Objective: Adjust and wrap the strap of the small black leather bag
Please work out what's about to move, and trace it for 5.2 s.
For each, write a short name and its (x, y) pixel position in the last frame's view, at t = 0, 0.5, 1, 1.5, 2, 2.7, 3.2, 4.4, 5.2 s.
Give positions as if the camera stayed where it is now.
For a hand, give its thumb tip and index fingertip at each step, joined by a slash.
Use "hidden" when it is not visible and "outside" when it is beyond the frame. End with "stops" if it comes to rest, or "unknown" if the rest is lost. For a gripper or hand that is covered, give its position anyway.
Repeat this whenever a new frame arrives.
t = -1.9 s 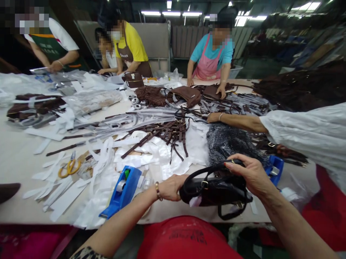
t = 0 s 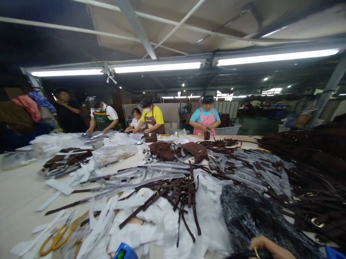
small black leather bag with strap: (246, 255) outside outside outside outside outside outside (219, 249) outside
left hand: (193, 250)/(195, 252) outside/(215, 235) (235, 257)/(232, 252) (229, 237)/(220, 245) (234, 248)/(227, 236) (228, 225)/(221, 226) (205, 197)/(198, 198) (190, 185)/(187, 186) (201, 234)/(204, 210)

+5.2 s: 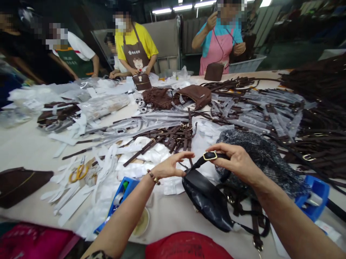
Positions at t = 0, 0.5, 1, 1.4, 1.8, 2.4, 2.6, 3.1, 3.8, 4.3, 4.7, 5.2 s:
small black leather bag with strap: (208, 200) (201, 175) (196, 166) (210, 201) (207, 200) (191, 189) (188, 178) (186, 174) (191, 176) (209, 191) (200, 191) (202, 195)
left hand: (189, 176)/(196, 156) (193, 179)/(195, 175) (191, 174)/(189, 176) (189, 172)/(188, 174) (186, 172)/(185, 173) (182, 169)/(182, 170) (186, 170)/(185, 166) (184, 166)/(186, 166) (189, 172)/(192, 166) (195, 185)/(185, 177) (185, 184)/(181, 176) (188, 194)/(190, 177)
right hand: (210, 159)/(206, 154) (217, 137)/(213, 137) (226, 128)/(221, 125) (226, 136)/(222, 135) (232, 136)/(230, 139) (220, 143)/(219, 146) (219, 136)/(218, 136) (228, 135)/(220, 137) (235, 146)/(225, 138) (240, 164)/(231, 154) (232, 191)/(225, 179) (229, 202)/(228, 190)

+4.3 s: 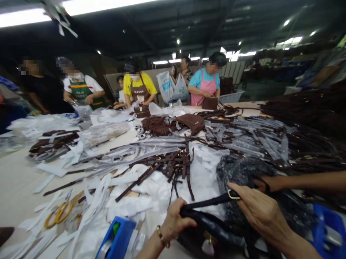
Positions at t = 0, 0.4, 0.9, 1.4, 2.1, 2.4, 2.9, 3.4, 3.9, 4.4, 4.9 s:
small black leather bag with strap: (212, 230) (203, 232) (205, 237) (211, 254) (205, 252) (178, 221) (202, 240) (202, 240) (201, 243) (205, 238) (205, 238)
left hand: (196, 222)/(185, 212) (185, 222)/(180, 212) (189, 237)/(190, 212) (236, 232)/(234, 221) (206, 204)/(199, 196) (182, 176)/(182, 185) (183, 176)/(183, 184) (180, 176)/(178, 186) (184, 175)/(183, 184) (165, 168)/(163, 186) (163, 168)/(159, 186)
right hand: (239, 194)/(228, 184) (238, 230)/(228, 213) (238, 246)/(233, 228) (240, 231)/(231, 212) (187, 180)/(179, 177) (181, 189)/(176, 170) (201, 190)/(192, 178) (189, 197)/(181, 191) (192, 193)/(188, 193) (220, 192)/(214, 189) (270, 174)/(262, 168)

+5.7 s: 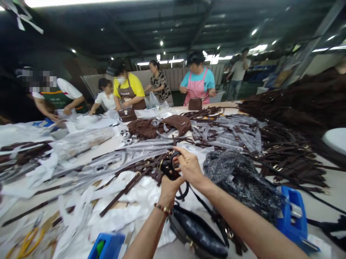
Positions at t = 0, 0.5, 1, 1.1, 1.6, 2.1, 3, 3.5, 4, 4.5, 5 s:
small black leather bag with strap: (199, 233) (201, 232) (199, 232) (200, 231) (200, 229) (197, 221) (193, 238) (193, 245) (205, 256) (190, 256) outside
right hand: (179, 156)/(172, 147) (171, 158)/(164, 151) (187, 192)/(186, 186) (185, 191)/(186, 189) (192, 183)/(188, 183) (230, 209)/(222, 203) (208, 221)/(195, 199) (163, 198)/(164, 207) (168, 186)/(168, 203) (167, 188)/(169, 204) (169, 187)/(170, 201)

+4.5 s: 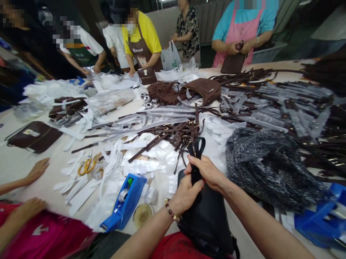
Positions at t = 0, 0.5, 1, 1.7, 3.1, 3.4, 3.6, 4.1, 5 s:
small black leather bag with strap: (205, 216) (208, 219) (183, 182) (198, 217) hidden (172, 174) (178, 185) (187, 205) (198, 218)
white wrapping strip: hidden hidden hidden hidden (118, 153) (134, 152) (154, 143) (212, 172) (205, 185)
left hand: (205, 180)/(205, 178) (203, 179)/(202, 174) (204, 179)/(205, 177) (194, 179)/(205, 188) unknown
right hand: (188, 155)/(189, 170) (191, 155)/(190, 167) (188, 155)/(188, 168) (185, 164)/(193, 175) (121, 159)/(123, 161) (138, 150)/(143, 151) (157, 148)/(166, 150) (222, 195)/(220, 190) (226, 198)/(223, 200)

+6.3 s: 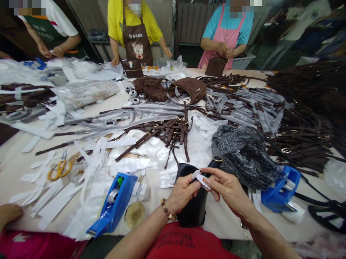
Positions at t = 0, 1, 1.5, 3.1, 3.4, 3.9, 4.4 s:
small black leather bag with strap: (192, 200) (190, 197) (188, 196) (193, 203) (194, 186) (204, 186) (194, 209)
white wrapping strip: (200, 178) (204, 183) (201, 185) hidden (171, 153) (171, 153) (168, 175)
left hand: (200, 183)/(202, 186) (203, 187)/(209, 179) (199, 186)/(207, 189) unknown
right hand: (204, 178)/(200, 173) (211, 177)/(206, 182) (202, 182)/(202, 183) (191, 176)/(186, 179) (197, 207)/(202, 188) (222, 204)/(211, 191) (226, 184)/(219, 178)

